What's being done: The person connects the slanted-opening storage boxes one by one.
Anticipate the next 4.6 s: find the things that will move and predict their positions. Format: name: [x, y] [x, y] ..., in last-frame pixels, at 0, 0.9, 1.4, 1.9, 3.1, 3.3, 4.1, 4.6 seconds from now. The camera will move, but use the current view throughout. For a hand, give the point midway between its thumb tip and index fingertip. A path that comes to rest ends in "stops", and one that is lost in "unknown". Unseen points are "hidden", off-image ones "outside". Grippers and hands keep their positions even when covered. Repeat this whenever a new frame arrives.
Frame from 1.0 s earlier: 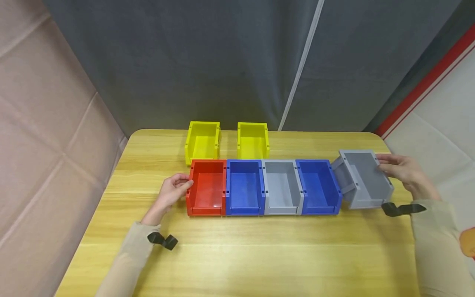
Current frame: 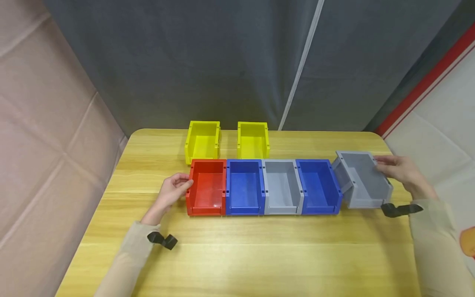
gray storage box: [362, 180] [359, 180] [359, 181] [359, 181] [355, 184] [354, 186] [354, 186] hidden
right hand: [375, 162] [346, 159] [346, 159] [344, 161] [340, 168] stops

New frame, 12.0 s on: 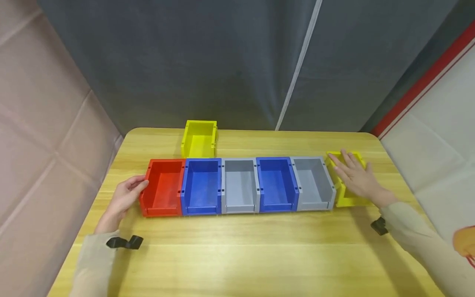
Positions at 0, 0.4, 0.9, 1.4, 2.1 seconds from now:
right hand: [335, 161] [331, 165] [330, 167] [328, 161] [282, 136]

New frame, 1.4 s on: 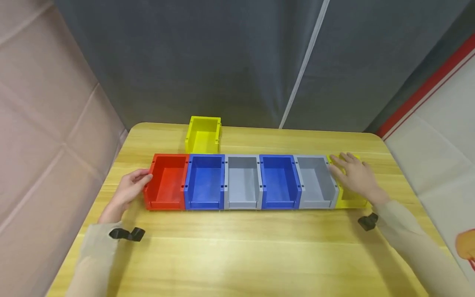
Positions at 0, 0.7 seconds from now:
right hand: [332, 160] [286, 134]

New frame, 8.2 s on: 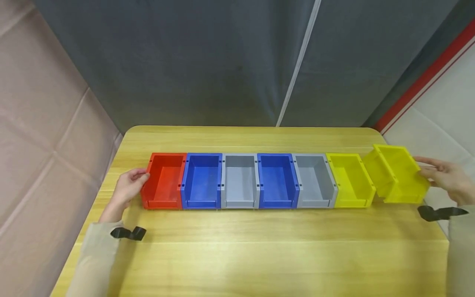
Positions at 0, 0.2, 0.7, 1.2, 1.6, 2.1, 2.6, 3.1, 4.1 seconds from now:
left hand: [145, 173] [145, 172] [145, 173] [145, 173] [145, 173] [145, 173] [146, 173] [145, 173] [157, 140]
right hand: [420, 162] [420, 162] [417, 163] [397, 149] [380, 146] [374, 147] [374, 149] unknown

